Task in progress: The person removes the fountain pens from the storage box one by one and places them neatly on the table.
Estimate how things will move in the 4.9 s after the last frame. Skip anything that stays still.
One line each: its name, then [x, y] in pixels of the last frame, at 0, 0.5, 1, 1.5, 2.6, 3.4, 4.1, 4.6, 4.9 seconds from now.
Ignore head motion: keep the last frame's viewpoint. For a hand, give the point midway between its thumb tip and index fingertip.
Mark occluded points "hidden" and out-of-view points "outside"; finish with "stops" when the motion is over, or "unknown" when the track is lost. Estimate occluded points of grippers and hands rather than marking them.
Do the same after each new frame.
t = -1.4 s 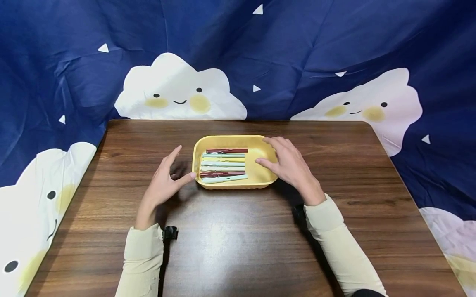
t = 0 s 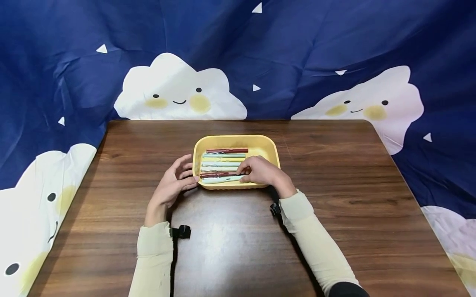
light blue fountain pen: [225, 179] [225, 179] [227, 179] [228, 178] [233, 167] [243, 158] [250, 155] [258, 150] [263, 149]
right hand: [245, 178] [245, 177] [244, 177] [244, 177] [254, 164] [260, 158] [268, 154] [276, 151] [280, 149]

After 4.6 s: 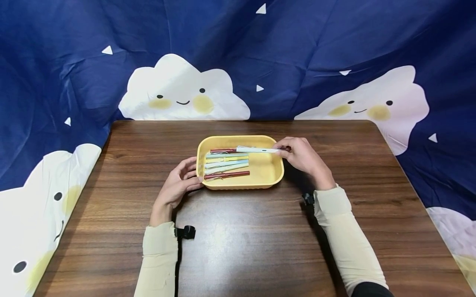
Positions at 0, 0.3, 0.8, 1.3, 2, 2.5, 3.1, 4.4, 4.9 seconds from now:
light blue fountain pen: [262, 150] [266, 149] [276, 146] [284, 145] [292, 144] [299, 143] [301, 147] stops
right hand: [279, 151] [284, 149] [294, 147] [302, 146] [309, 145] [315, 144] stops

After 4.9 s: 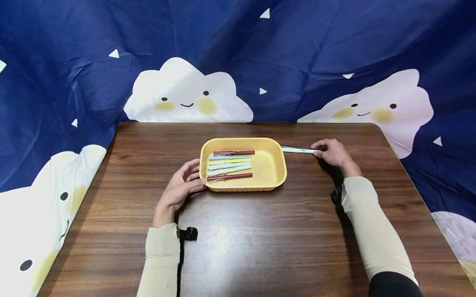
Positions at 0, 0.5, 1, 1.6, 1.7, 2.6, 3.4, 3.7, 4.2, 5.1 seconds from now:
dark red fountain pen: [230, 177] [230, 177] [230, 177] [230, 177] [230, 177] [230, 177] [227, 177] [228, 178] [227, 177] [237, 164]
right hand: [318, 150] [320, 145] [312, 136] [285, 143] [276, 149] [247, 171] [243, 176] [244, 178] [245, 175] [254, 165]

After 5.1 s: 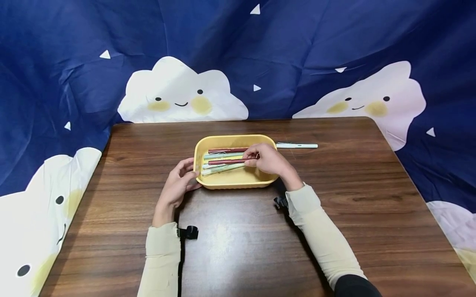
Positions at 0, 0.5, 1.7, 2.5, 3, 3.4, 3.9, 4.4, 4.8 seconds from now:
dark red fountain pen: [232, 162] [243, 154] [292, 144] [300, 146] [298, 152] stops
right hand: [250, 162] [260, 155] [308, 146] [318, 148] [315, 152] [313, 154] [312, 155] [313, 154] [316, 148]

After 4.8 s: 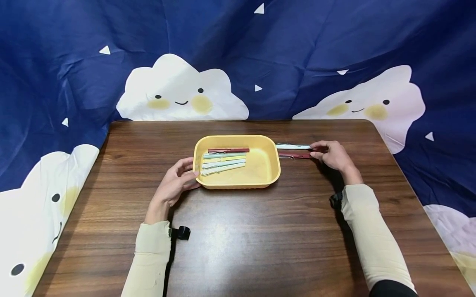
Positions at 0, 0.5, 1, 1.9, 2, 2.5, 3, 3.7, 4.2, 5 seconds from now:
right hand: [316, 150] [313, 146] [305, 143] [283, 143] [281, 143] [267, 148] [250, 154] [229, 165] [222, 172] [221, 175]

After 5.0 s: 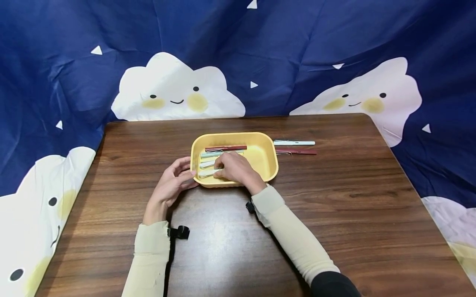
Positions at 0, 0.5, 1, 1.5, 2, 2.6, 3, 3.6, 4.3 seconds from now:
white fountain pen: [218, 171] [219, 167] [222, 163] [226, 159] [234, 155] [244, 151] [250, 149] [261, 146] [277, 142]
right hand: [219, 173] [217, 169] [220, 165] [226, 161] [233, 157] [243, 152] [250, 150] [261, 146] [277, 143]

